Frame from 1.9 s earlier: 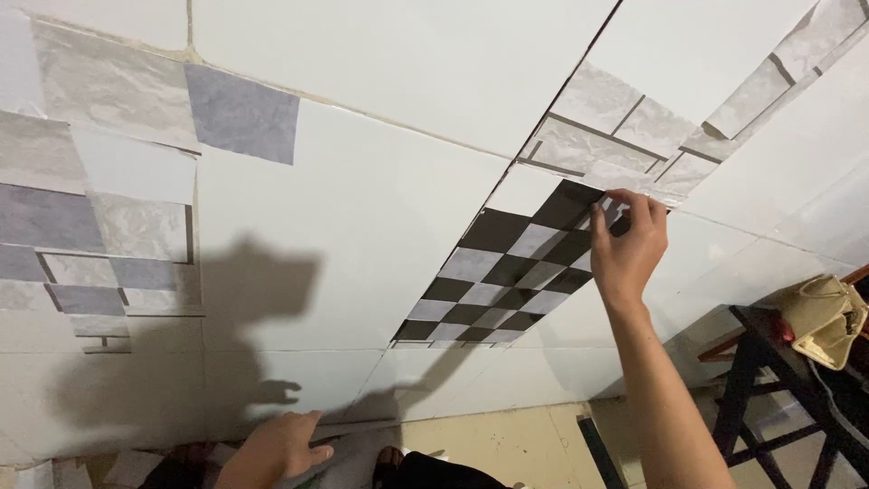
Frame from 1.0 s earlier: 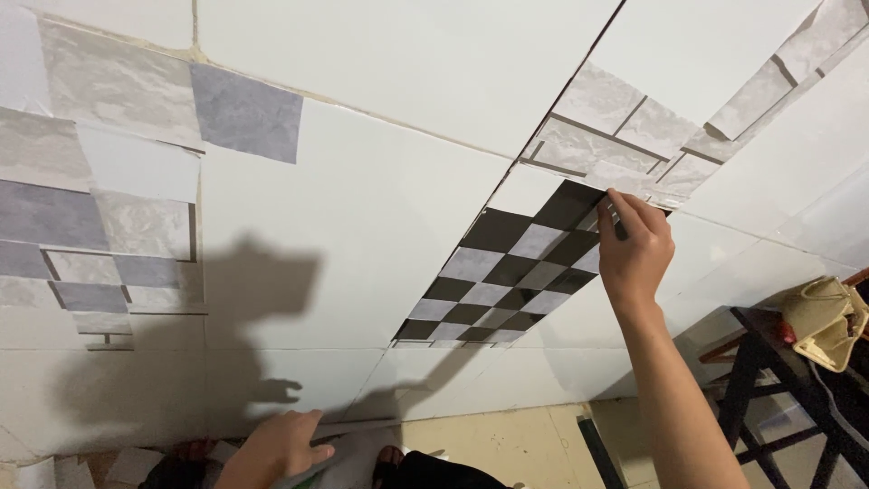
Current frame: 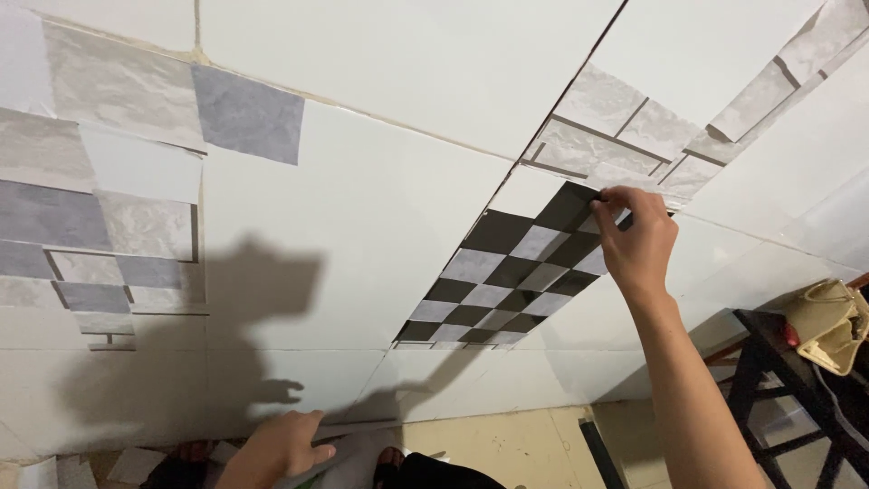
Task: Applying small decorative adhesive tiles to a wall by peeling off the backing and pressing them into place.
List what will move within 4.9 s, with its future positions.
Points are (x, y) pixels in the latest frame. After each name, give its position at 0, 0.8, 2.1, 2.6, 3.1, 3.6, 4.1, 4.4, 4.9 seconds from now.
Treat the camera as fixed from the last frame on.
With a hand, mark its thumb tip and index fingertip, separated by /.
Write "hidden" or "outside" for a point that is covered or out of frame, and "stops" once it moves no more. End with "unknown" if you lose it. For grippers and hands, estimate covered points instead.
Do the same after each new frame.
black square adhesive tile: (569, 206) (564, 207) (558, 210) (559, 215) (560, 217) (561, 219) (559, 216) (563, 221) (561, 229)
right hand: (599, 204)/(602, 198) (590, 205)/(596, 200) (568, 230)/(574, 202) (572, 229)/(571, 211) (551, 251)/(563, 218) (543, 264)/(557, 226) (551, 258)/(565, 224) (548, 274)/(560, 237) (536, 290)/(553, 249)

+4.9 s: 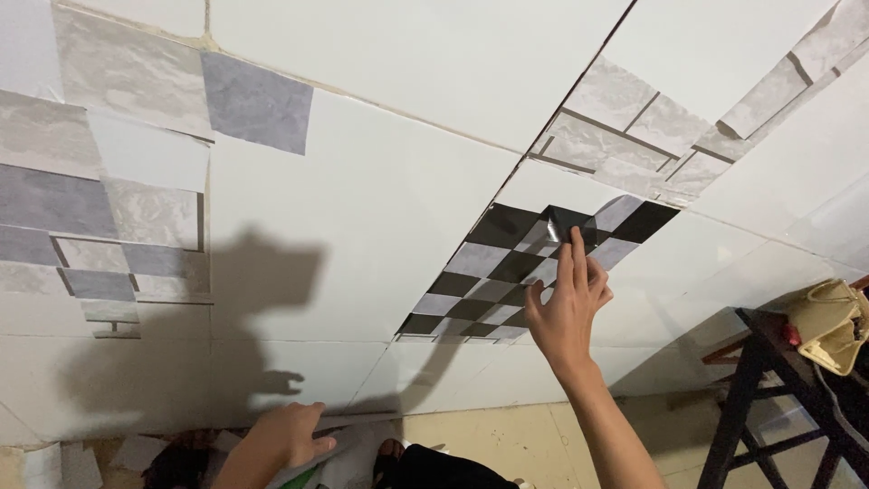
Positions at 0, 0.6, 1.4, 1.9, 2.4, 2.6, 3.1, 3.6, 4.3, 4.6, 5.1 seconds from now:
black square adhesive tile: (568, 224) (566, 235) (553, 248) (555, 252) (559, 256) (579, 280) (437, 321) (355, 155) (354, 156) (360, 162) (338, 142)
left hand: (334, 441)/(320, 412) (335, 441)/(322, 411) (333, 444)/(317, 408) (334, 444)/(318, 410) (333, 444)/(318, 408) (338, 443)/(323, 409) (379, 421)/(371, 402) (319, 170)/(321, 183) (322, 169)/(327, 168) (323, 163)/(329, 162) (311, 157)/(277, 186)
right hand: (541, 285)/(560, 245) (537, 298)/(554, 256) (520, 317)/(541, 275) (535, 316)/(550, 282) (543, 314)/(557, 287) (571, 325)/(591, 295) (459, 346)/(454, 321) (367, 210)/(365, 164) (371, 167)/(377, 124) (358, 126)/(367, 108) (334, 97)/(349, 107)

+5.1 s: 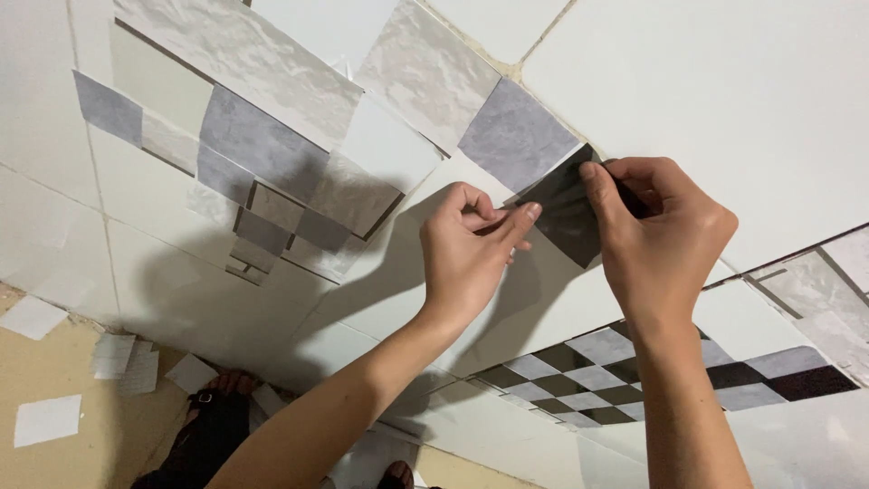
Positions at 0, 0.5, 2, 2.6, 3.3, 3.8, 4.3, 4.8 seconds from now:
black square adhesive tile: (573, 206) (570, 205) (570, 203) (570, 202) (572, 202) (576, 190) stops
left hand: (534, 209)/(487, 224) (532, 210)/(490, 231) (528, 202)/(491, 230) (530, 201)/(490, 230) (527, 201)/(490, 231) (518, 205)/(492, 230) (520, 222)/(569, 168) (531, 253)/(589, 205)
right hand: (593, 163)/(603, 178) (599, 163)/(606, 179) (589, 151)/(599, 171) (587, 153)/(601, 177) (580, 156)/(639, 172) (549, 173)/(628, 171) (584, 173)/(640, 185) (620, 194)/(663, 218)

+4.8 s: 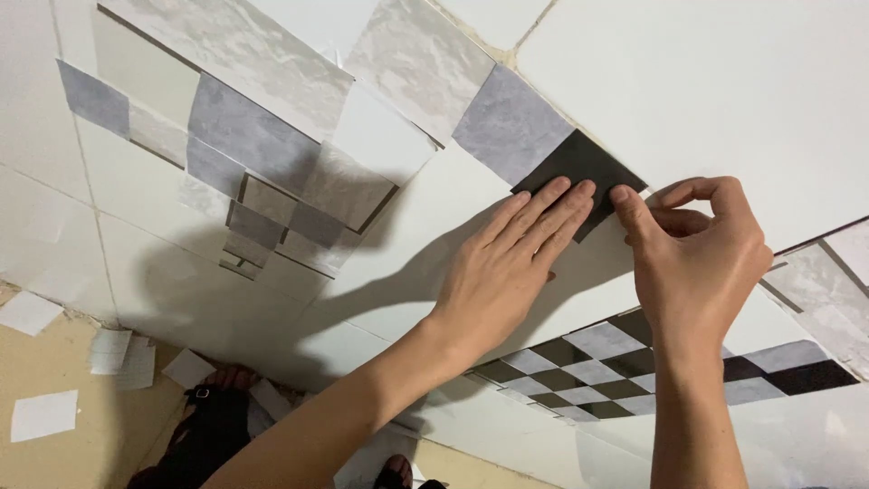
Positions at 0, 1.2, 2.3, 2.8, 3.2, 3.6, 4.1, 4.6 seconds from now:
grey marbled adhesive tile: (786, 356) (786, 356) (825, 362) (802, 366) (781, 378) (770, 391) (750, 408) (656, 322)
left hand: (527, 248)/(587, 199) (445, 335)/(471, 288) (441, 335)/(456, 287) (435, 338)/(455, 289) (436, 338)/(455, 288) (435, 337)/(451, 288) (438, 339)/(454, 286) (566, 345)/(552, 314)
right hand: (620, 187)/(664, 211) (510, 263)/(542, 209) (850, 358)/(830, 358) (804, 394)/(793, 379) (758, 397)/(759, 387) (753, 412)/(749, 405) (772, 437)/(768, 436) (673, 348)/(693, 328)

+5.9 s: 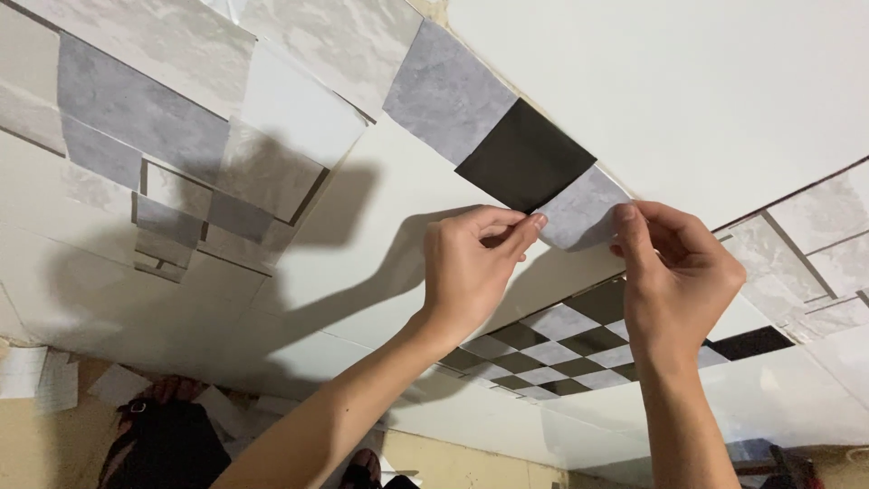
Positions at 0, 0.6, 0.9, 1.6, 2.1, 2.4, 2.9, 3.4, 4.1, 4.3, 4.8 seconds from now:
left hand: (542, 219)/(533, 235) (541, 217)/(533, 234) (542, 217)/(534, 236) (537, 216)/(530, 238) (527, 214)/(514, 258) (505, 230)/(482, 275) (397, 385)/(359, 403) (375, 363)/(347, 388) (377, 376)/(363, 379) (382, 382)/(368, 389) (358, 381)/(345, 387)
right hand: (628, 205)/(628, 208) (628, 198)/(627, 205) (621, 191)/(623, 207) (590, 166)/(628, 220) (596, 161)/(636, 206) (617, 194)/(652, 238) (576, 252)/(588, 258) (583, 247)/(550, 306) (572, 270)/(654, 244) (483, 259)/(550, 204) (666, 358)/(715, 346)

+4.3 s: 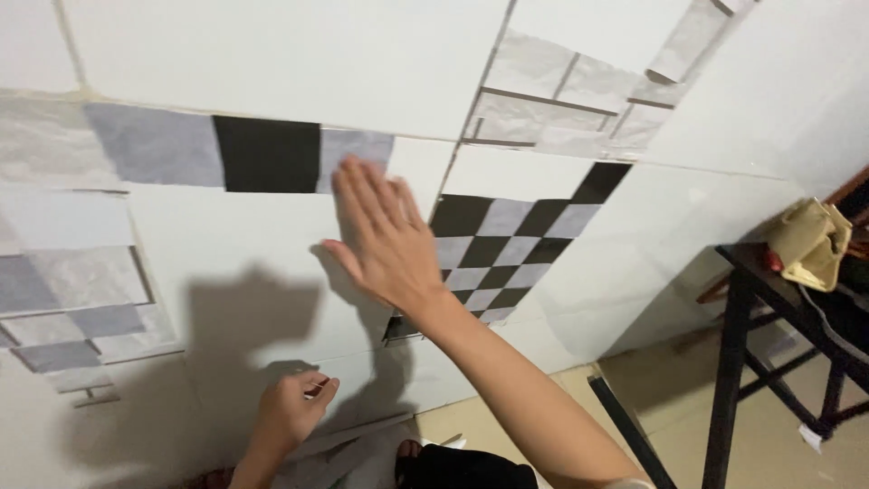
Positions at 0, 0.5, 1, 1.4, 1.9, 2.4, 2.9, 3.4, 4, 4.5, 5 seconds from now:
left hand: (336, 382)/(333, 394) (319, 392)/(315, 403) (336, 391)/(330, 397) (343, 388)/(337, 396) stops
right hand: (318, 243)/(337, 172) (521, 234)/(553, 203) (586, 168)/(583, 211) (593, 178)/(606, 165) (593, 182)/(595, 172) (609, 182)/(634, 165) (607, 181)/(633, 167) (625, 171)/(656, 156) (623, 174)/(651, 154) (611, 172)/(632, 159) (571, 201)/(590, 198)

